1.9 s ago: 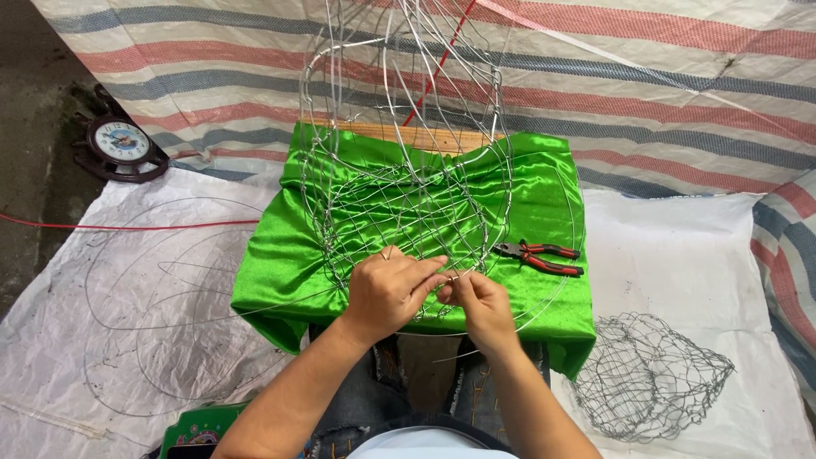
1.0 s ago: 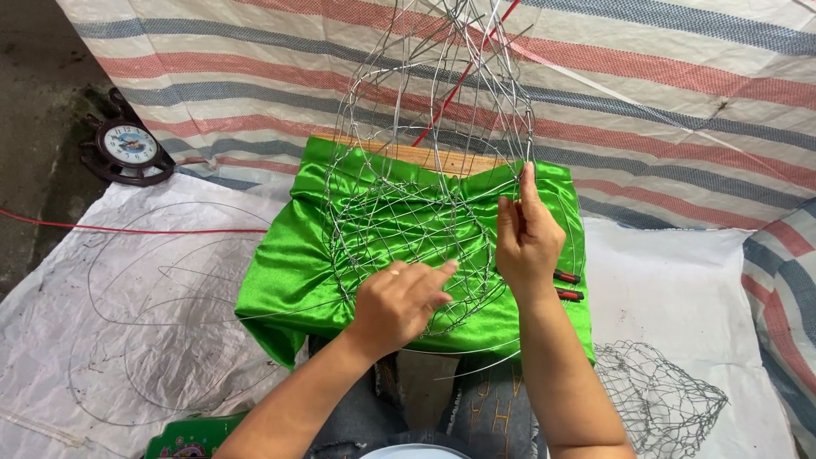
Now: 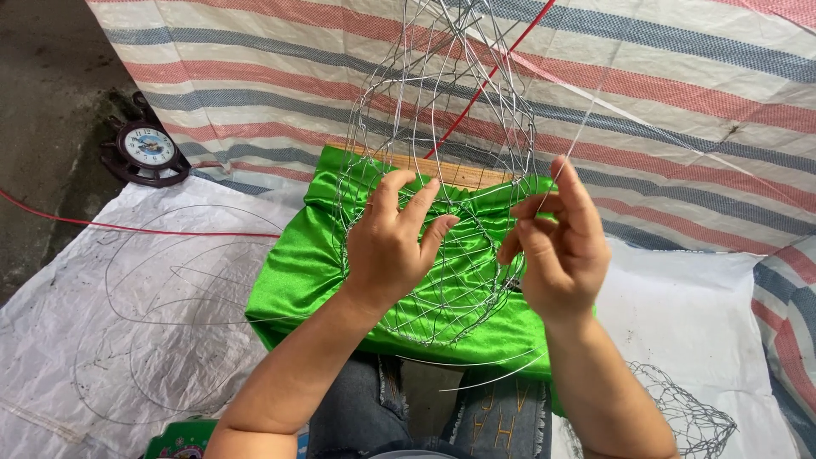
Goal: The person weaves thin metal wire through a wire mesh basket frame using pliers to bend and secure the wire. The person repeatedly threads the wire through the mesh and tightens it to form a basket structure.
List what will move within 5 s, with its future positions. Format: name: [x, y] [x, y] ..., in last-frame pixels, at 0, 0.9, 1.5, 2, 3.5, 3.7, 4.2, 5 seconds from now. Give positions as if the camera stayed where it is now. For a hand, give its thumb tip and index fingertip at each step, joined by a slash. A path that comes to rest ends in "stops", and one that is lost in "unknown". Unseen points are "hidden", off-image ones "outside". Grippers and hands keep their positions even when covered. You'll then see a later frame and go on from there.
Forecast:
long thin wire strand: [565, 159] [552, 249] [526, 266] [531, 274] [478, 248] [477, 247] [488, 243] [514, 270]
left hand: [452, 217]/[434, 182] [523, 390]/[503, 365] [527, 406]/[509, 386] [505, 324]/[472, 352] [483, 297]/[482, 316] [483, 288]/[483, 310] [507, 307]/[511, 308] [500, 220]/[515, 226]
right hand: [530, 224]/[566, 165] [510, 210]/[521, 154] [501, 204]/[491, 201] [567, 245]/[559, 235] [498, 268]/[484, 244] [502, 255]/[494, 239] [527, 243]/[518, 233] [573, 354]/[543, 319]

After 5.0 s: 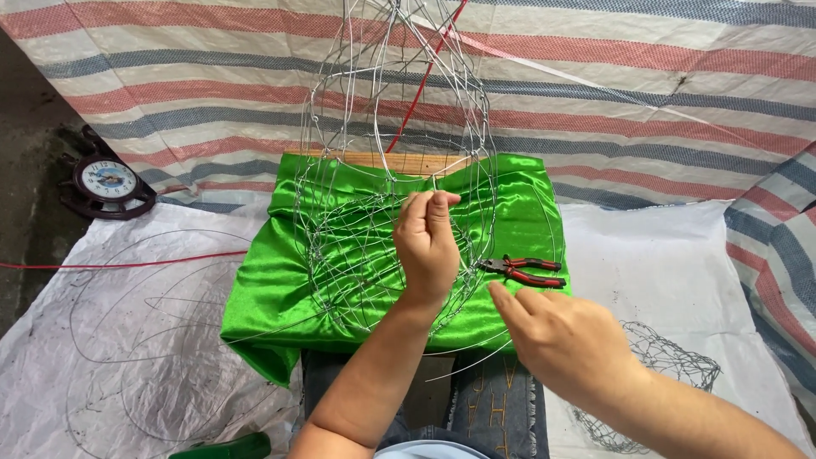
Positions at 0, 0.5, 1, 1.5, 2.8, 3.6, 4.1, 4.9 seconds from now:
tall wire mesh basket frame: [394, 181] [395, 181] [399, 181] [408, 180] stops
long thin wire strand: [462, 242] [474, 256] [472, 262] [459, 128] [452, 202] [443, 205] [444, 196] [446, 149]
left hand: [438, 196]/[456, 200] [444, 207]/[450, 193] [432, 193]/[449, 205] [449, 203]/[463, 193] [471, 219]/[478, 225] [458, 217]/[483, 235] [466, 212]/[485, 234] [482, 210]/[506, 217]
right hand: [528, 314]/[496, 285] [545, 317]/[531, 314] [513, 316]/[528, 324] [468, 44]/[471, 48] [450, 197]/[463, 205] [444, 201]/[456, 205] [445, 194]/[447, 190] [426, 95]/[419, 86]

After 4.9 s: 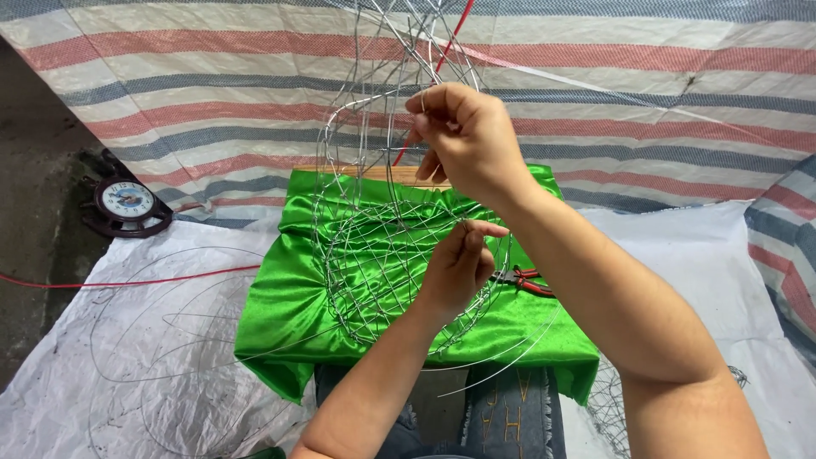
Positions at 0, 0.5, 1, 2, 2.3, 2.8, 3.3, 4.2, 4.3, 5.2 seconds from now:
tall wire mesh basket frame: [412, 194] [409, 191] [402, 197] [395, 212] [394, 210] [399, 204] [399, 205] [394, 208] [396, 208] [391, 204]
long thin wire strand: [440, 172] [443, 140] [454, 187] [429, 224] [447, 243] [454, 320] [447, 310] stops
left hand: [478, 231]/[504, 236] [481, 226]/[504, 238] [471, 237]/[490, 222] [439, 188]/[425, 180] [435, 186]/[429, 171] [475, 306]/[484, 281] [449, 299]/[430, 300] [453, 288]/[421, 290] [450, 291]/[423, 290] [449, 302]/[425, 289]
right hand: [417, 122]/[410, 114] [417, 35]/[403, 15] [451, 138]/[485, 174] [426, 252]/[415, 221] [461, 279]/[450, 260] [457, 318]/[443, 322] [449, 306]/[431, 316] [447, 319]/[435, 315] [448, 318]/[435, 315] [465, 326]/[453, 322]

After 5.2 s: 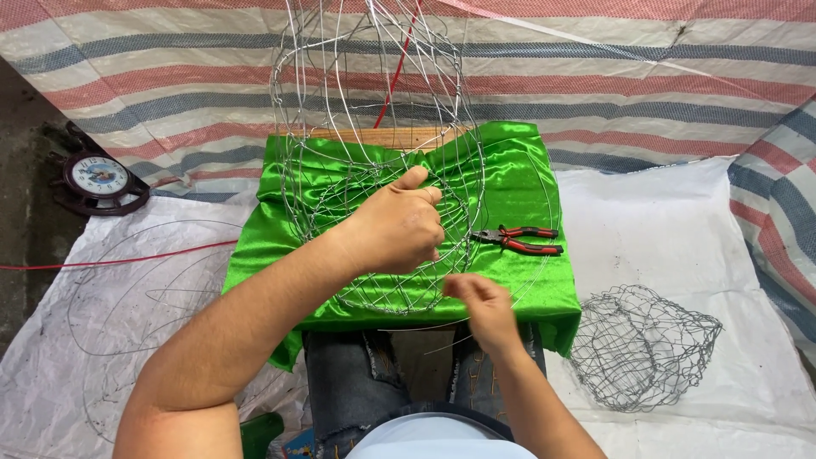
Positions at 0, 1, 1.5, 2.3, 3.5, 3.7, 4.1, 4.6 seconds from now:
red and black pliers: [515, 240] [515, 240] [515, 240] [515, 240] [571, 183] [559, 168] [490, 162] [488, 169]
long thin wire strand: [442, 261] [408, 286] [427, 285] [428, 163] [491, 258] [471, 234] [432, 187] [434, 185]
left hand: [441, 256]/[416, 244] [396, 302]/[388, 279] [421, 283]/[433, 285] [434, 146]/[408, 121] [451, 217]/[426, 173] [441, 198]/[431, 165] [438, 208]/[449, 184] [446, 210]/[453, 188]
right hand: [458, 280]/[446, 278] [440, 290]/[426, 278] [444, 290]/[437, 282] [423, 177]/[405, 177] [602, 198]/[576, 177] [582, 172]/[554, 140] [534, 157]/[490, 117] [526, 162]/[493, 130]

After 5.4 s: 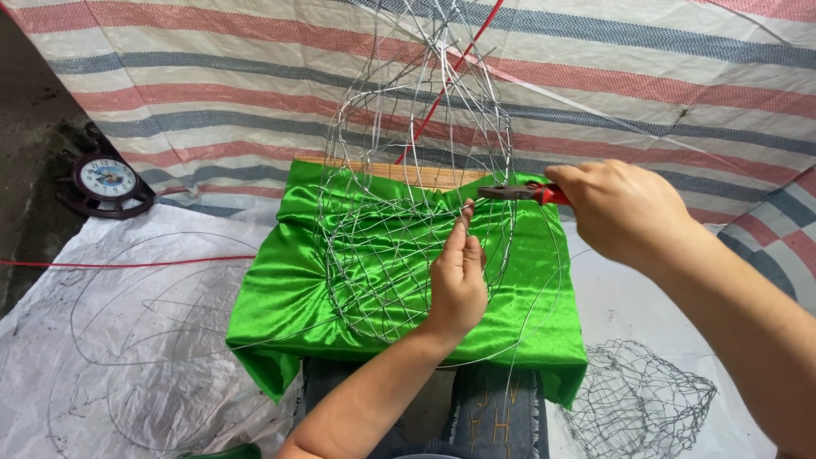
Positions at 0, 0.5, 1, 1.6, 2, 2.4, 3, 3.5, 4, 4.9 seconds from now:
red and black pliers: [535, 193] [518, 247] [521, 224] [517, 228] [511, 239] [511, 237] [514, 239] [530, 248] [513, 241] [503, 242]
long thin wire strand: [476, 201] [478, 234] [473, 221] [471, 222] [471, 224] [473, 225] [477, 224] [480, 226] [466, 218] [467, 221]
left hand: [473, 243]/[468, 206] [476, 240]/[496, 257] [484, 244]/[492, 252] [485, 243]/[494, 253] [490, 243]/[496, 250] [491, 245]/[497, 252] [495, 243]/[499, 253] [485, 238]/[491, 250] [465, 224]/[484, 240] [468, 231]/[486, 246]
right hand: [582, 194]/[559, 189] [522, 278]/[521, 267] [533, 247]/[528, 229] [531, 259]/[519, 234] [516, 270]/[513, 249] [519, 264]/[517, 251] [526, 267]/[523, 260] [539, 274]/[543, 272] [518, 272]/[510, 255] [506, 267]/[498, 265]

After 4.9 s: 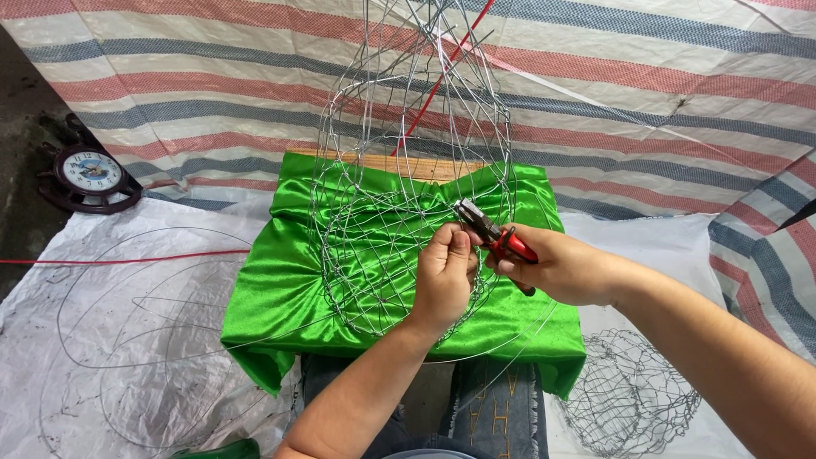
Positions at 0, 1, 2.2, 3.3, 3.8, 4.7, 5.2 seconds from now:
red and black pliers: [498, 242] [506, 239] [498, 246] [466, 174] [480, 160] [601, 243] [510, 351]
tall wire mesh basket frame: [413, 180] [415, 182] [414, 184] [418, 186] [417, 185] [421, 191] [412, 199]
left hand: [462, 230]/[480, 245] [465, 234]/[485, 249] [465, 232]/[482, 253] [470, 238]/[482, 247] [471, 241]/[472, 240] [484, 299]/[459, 245] [466, 338]/[459, 311]
right hand: [501, 266]/[493, 263] [512, 268]/[497, 261] [501, 267]/[497, 273] [454, 200]/[446, 199] [458, 186]/[464, 192] [590, 262]/[556, 215] [507, 378]/[496, 350]

